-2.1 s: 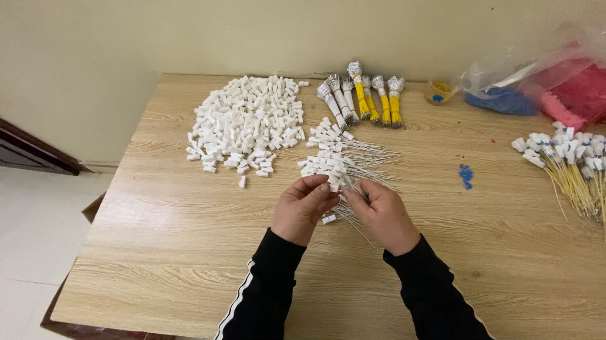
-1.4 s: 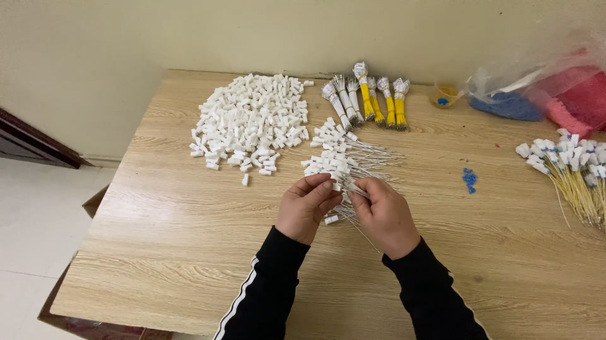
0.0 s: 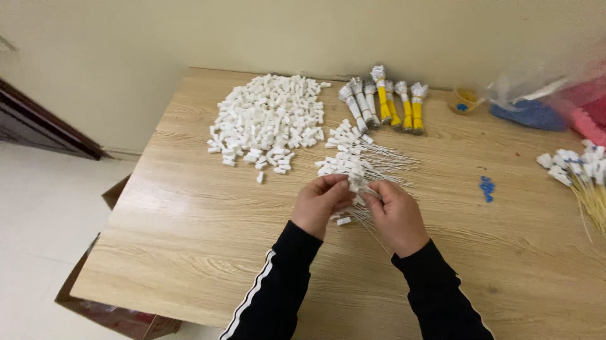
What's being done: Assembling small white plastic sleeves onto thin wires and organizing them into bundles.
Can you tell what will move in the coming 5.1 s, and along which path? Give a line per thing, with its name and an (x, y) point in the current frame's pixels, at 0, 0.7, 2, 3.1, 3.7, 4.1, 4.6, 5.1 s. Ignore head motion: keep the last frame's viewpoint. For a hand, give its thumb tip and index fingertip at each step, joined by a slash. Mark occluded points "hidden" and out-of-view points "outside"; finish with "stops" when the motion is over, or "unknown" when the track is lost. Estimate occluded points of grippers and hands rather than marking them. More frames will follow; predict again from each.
bunch of thin white wires: (371, 193) (390, 181) (376, 197) (373, 201) (372, 197) (371, 199) (367, 185) (377, 188)
small white plastic sleeve: (260, 178) hidden (357, 191) (354, 196) (354, 194) (353, 193) hidden hidden
left hand: (348, 185)/(347, 179) (269, 175)/(264, 173) (350, 191)/(351, 188) (346, 197)/(347, 189) (345, 192)/(345, 186) (349, 192)/(348, 187) (288, 184)/(286, 176) (288, 176)/(278, 163)
right hand: (367, 194)/(366, 191) (384, 181)/(382, 176) (363, 197)/(363, 196) (369, 204)/(367, 198) (364, 199)/(360, 194) (363, 200)/(362, 196) (371, 191)/(366, 187) (377, 193)/(373, 194)

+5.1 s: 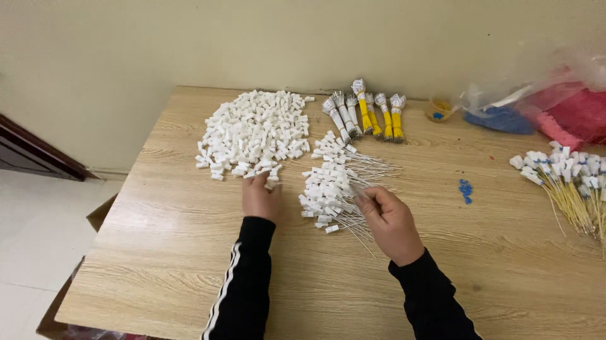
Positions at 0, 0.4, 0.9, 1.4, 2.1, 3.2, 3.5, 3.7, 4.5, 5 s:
left hand: (278, 187)/(267, 175) (339, 206)/(333, 190) (330, 196)/(328, 187) (332, 196)/(327, 188) (333, 196)/(329, 190) (279, 194)/(278, 185) (269, 198)/(273, 195) (275, 194)/(278, 190) (340, 196)/(339, 193) (334, 199)/(330, 187)
right hand: (362, 199)/(359, 200) (354, 202)/(352, 199) (354, 202)/(354, 203) (353, 207)/(354, 201) (354, 204)/(353, 202) (357, 195)/(352, 193) (357, 198)/(353, 201) (355, 201)/(348, 199) (357, 197)/(353, 202) (352, 202)/(352, 200)

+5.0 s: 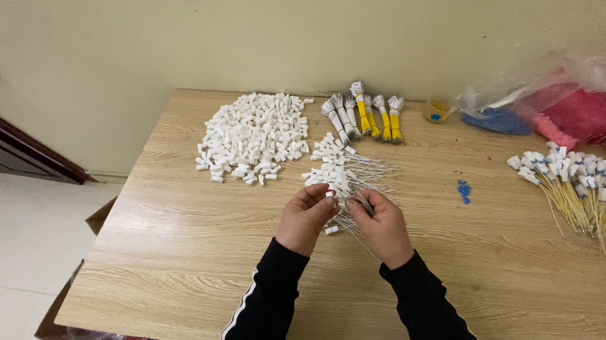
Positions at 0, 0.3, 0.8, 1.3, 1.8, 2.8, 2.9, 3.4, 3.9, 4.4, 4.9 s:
bunch of thin white wires: (362, 201) (361, 203) (359, 206) (357, 207) (361, 203) (345, 206) (347, 201) (365, 185) (368, 192) (370, 197) (368, 198)
small white plastic sleeve: (330, 195) (332, 203) (338, 204) (338, 204) (336, 199) (331, 201) (332, 196) hidden hidden hidden hidden
left hand: (332, 199)/(328, 188) (330, 204)/(332, 193) (333, 203)/(333, 190) (332, 201)/(332, 192) (329, 196)/(328, 189) (330, 202)/(329, 198) (331, 197)/(329, 190) (273, 181)/(274, 177) (279, 191)/(279, 185) (331, 189)/(331, 180) (331, 191)/(333, 179)
right hand: (349, 202)/(349, 200) (348, 206)/(349, 201) (350, 206)/(349, 200) (352, 209)/(349, 202) (352, 204)/(350, 200) (338, 207)/(340, 207) (338, 202)/(340, 200) (362, 192)/(359, 189) (358, 195)/(356, 190) (354, 199)/(355, 195) (353, 203)/(354, 198)

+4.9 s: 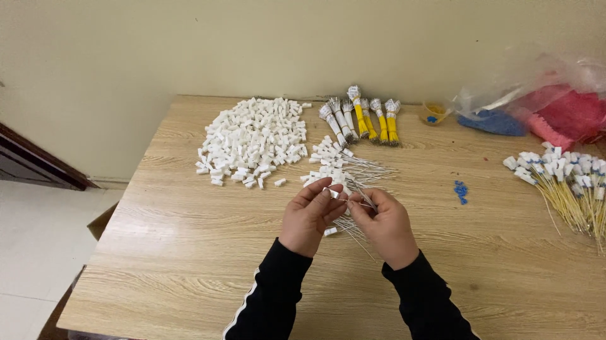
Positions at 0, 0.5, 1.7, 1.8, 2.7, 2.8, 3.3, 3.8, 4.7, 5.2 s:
bunch of thin white wires: (365, 199) (361, 200) (354, 207) (354, 206) (358, 204) (358, 204) (360, 204) (360, 207) (351, 202) (357, 191)
left hand: (328, 192)/(330, 181) (328, 193)/(330, 182) (326, 195)/(327, 184) (326, 194)/(327, 184) (325, 194)/(326, 185) (324, 193)/(326, 184) (328, 194)/(327, 185) (332, 198)/(331, 188) (333, 196)/(331, 188) (283, 188)/(280, 182)
right hand: (350, 204)/(351, 199) (350, 201)/(352, 198) (346, 209)/(348, 207) (348, 208)/(349, 205) (353, 206)/(354, 204) (353, 207)/(354, 204) (355, 206)/(354, 205) (354, 208)/(352, 206) (344, 202)/(344, 199) (358, 194)/(355, 189)

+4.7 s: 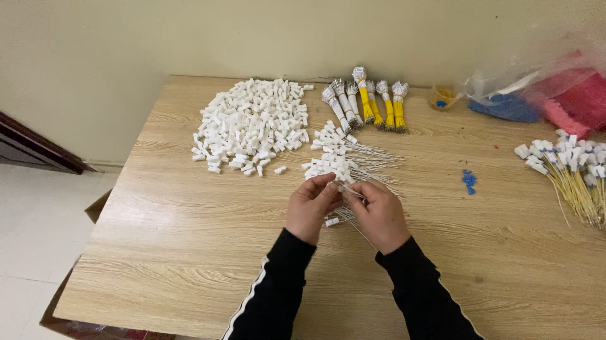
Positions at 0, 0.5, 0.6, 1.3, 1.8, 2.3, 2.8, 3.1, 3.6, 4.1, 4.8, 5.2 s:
bunch of thin white wires: (354, 193) (361, 181) (366, 182) (359, 193) (365, 196) (363, 195) (360, 199) (356, 196) (346, 187) (359, 186) (360, 197) (367, 194)
small white plastic sleeve: (280, 170) hidden hidden hidden hidden (336, 193) (341, 196) (340, 192) (320, 180) hidden hidden hidden
left hand: (336, 185)/(333, 177) (283, 175)/(280, 169) (283, 176)/(282, 171) (342, 191)/(344, 187) (339, 191)/(342, 193) (328, 189)/(332, 187) (333, 190)/(335, 188) (333, 188)/(335, 186) (319, 177)/(312, 170) (265, 172)/(262, 167) (339, 193)/(340, 190) (338, 191)/(340, 192)
right hand: (347, 193)/(347, 189) (362, 184)/(359, 178) (365, 184)/(360, 187) (355, 196)/(354, 195) (352, 199)/(355, 193) (352, 197)/(353, 194) (347, 198)/(349, 196) (348, 196)/(350, 198) (342, 188)/(341, 191) (355, 189)/(348, 186) (355, 197)/(352, 196) (359, 190)/(354, 195)

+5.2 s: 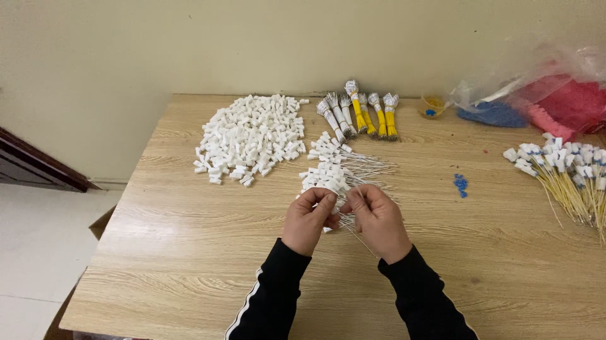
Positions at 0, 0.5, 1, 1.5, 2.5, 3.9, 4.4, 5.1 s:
bunch of thin white wires: (360, 196) (355, 199) (352, 196) (350, 201) (351, 200) (349, 185) (352, 197) (352, 197)
left hand: (333, 196)/(335, 197) (333, 195)/(335, 196) (318, 189)/(323, 182) (321, 191)/(323, 184) (319, 193)/(320, 185) (258, 198)/(256, 190) (254, 210)/(251, 196) (255, 203)/(257, 199)
right hand: (351, 193)/(347, 198) (344, 201)/(342, 199) (344, 200)/(343, 197) (341, 203)/(346, 201) (343, 202)/(342, 199) (348, 193)/(345, 187) (346, 196)/(344, 193) (346, 203)/(345, 200)

